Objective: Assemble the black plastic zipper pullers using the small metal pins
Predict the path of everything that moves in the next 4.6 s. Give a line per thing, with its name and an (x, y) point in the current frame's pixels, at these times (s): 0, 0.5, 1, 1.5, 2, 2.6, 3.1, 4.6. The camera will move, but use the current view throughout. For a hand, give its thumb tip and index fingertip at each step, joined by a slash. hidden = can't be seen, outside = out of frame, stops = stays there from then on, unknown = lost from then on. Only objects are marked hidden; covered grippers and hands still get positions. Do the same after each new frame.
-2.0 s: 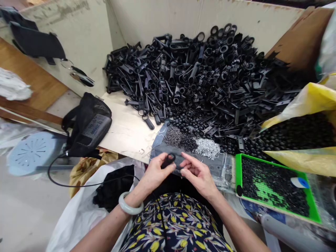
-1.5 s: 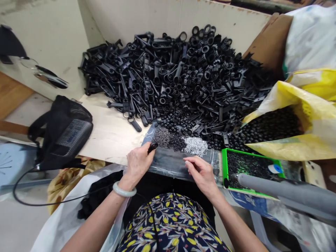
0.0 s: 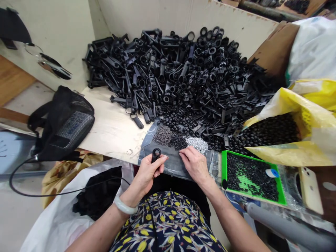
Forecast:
black plastic ring-ended puller body: (155, 156) (158, 158) (160, 158) (161, 161) (161, 160) (163, 162) (167, 164) (166, 161)
small metal pin: (180, 152) (171, 158) (172, 158) (172, 158) (172, 160) (174, 161) (170, 164) hidden
left hand: (169, 156)/(165, 159) (172, 158)/(167, 163) (172, 159)/(169, 162) (173, 159)/(168, 165) (173, 160)/(169, 165) (175, 160)/(172, 166) (171, 173)/(174, 159) (170, 174)/(170, 155)
right hand: (181, 153)/(179, 154) (175, 159)/(171, 159) (175, 161)/(172, 158) (175, 162)/(172, 159) (176, 163)/(172, 161) (176, 163)/(175, 161) (173, 167)/(171, 166) (171, 166)/(168, 172)

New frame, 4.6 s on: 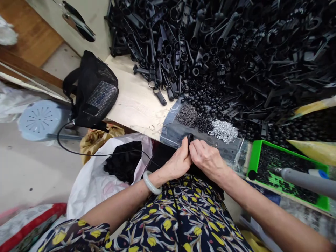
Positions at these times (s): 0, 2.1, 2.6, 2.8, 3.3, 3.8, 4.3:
thin metal rod tool: hidden hidden hidden hidden hidden (254, 148) (245, 155)
right hand: (196, 148)/(190, 153) (189, 144)/(189, 147) (190, 144)/(188, 148) (190, 143)/(188, 148) (197, 145)/(193, 146) (250, 150)/(250, 145) (241, 159)/(239, 148)

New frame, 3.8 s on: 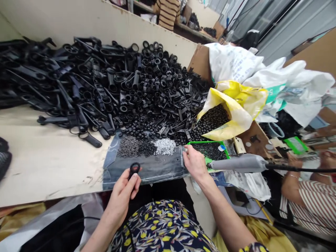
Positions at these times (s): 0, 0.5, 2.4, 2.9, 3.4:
thin metal rod tool: (185, 149) (182, 157) (141, 171) stops
right hand: (183, 152)/(183, 148) (181, 161)/(178, 154) (149, 173)/(143, 173) (147, 174)/(140, 174) (146, 173)/(137, 172)

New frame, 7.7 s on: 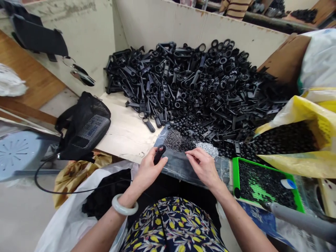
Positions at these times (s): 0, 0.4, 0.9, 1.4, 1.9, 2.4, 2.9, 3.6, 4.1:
black plastic ring-ended puller body: (159, 155) (175, 152) (173, 153) (178, 151) (173, 154) (172, 159) stops
left hand: (167, 157)/(165, 154) (173, 155)/(172, 156) (172, 154)/(171, 157) (174, 154)/(175, 156) (185, 154)/(180, 159) (185, 159)/(181, 163) (184, 161)/(180, 167) stops
right hand: (189, 155)/(185, 155) (183, 150)/(182, 151) (188, 153)/(186, 154) (184, 153)/(183, 155) (189, 157)/(187, 157) (187, 161)/(184, 160) (186, 163)/(183, 162) (185, 163)/(182, 164) (184, 167)/(181, 163)

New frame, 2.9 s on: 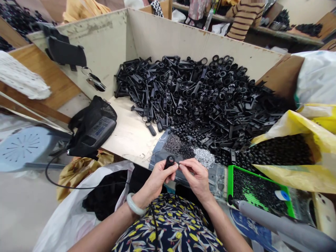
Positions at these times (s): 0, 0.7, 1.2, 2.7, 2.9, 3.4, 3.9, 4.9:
black plastic ring-ended puller body: (169, 164) (169, 164) (168, 162) (174, 167) (175, 166) (175, 156) (164, 157) (169, 161)
left hand: (180, 165)/(176, 170) (179, 167)/(175, 169) (178, 165)/(175, 168) (176, 177)/(178, 170) (176, 178)/(178, 170) (166, 165)/(176, 152) (166, 159)/(166, 156) (181, 162)/(176, 166)
right hand: (182, 167)/(179, 166) (181, 167)/(178, 168) (180, 171)/(177, 166) (180, 169)/(177, 168) (179, 171)/(176, 170) (189, 164)/(184, 162) (179, 164)/(176, 164) (181, 162)/(180, 162)

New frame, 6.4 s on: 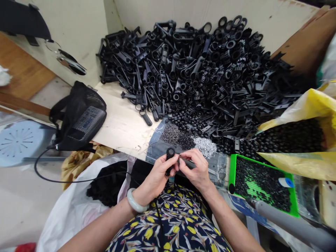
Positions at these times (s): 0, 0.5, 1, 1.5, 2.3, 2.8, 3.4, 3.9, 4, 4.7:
black plastic ring-ended puller body: (170, 157) (169, 158) (168, 158) (169, 157) (166, 155) (167, 158) (169, 153) (169, 149) stops
black plastic mating lever piece: hidden hidden hidden hidden hidden hidden (216, 128) (177, 158) (176, 158) (173, 155)
left hand: (177, 157)/(177, 163) (172, 167)/(173, 158) (171, 166)/(172, 161) (171, 165)/(171, 162) (171, 167)/(167, 164) (171, 167)/(169, 161) (174, 156)/(175, 149) (170, 155)/(173, 143) (172, 156)/(174, 144) (174, 155)/(174, 148)
right hand: (182, 160)/(181, 159) (175, 161)/(173, 160) (173, 162)/(171, 161) (173, 160)/(172, 163) (169, 161)/(167, 161) (172, 166)/(169, 169) (213, 132)/(209, 128) (178, 161)/(175, 151) (177, 160)/(178, 149) (178, 158)/(178, 154)

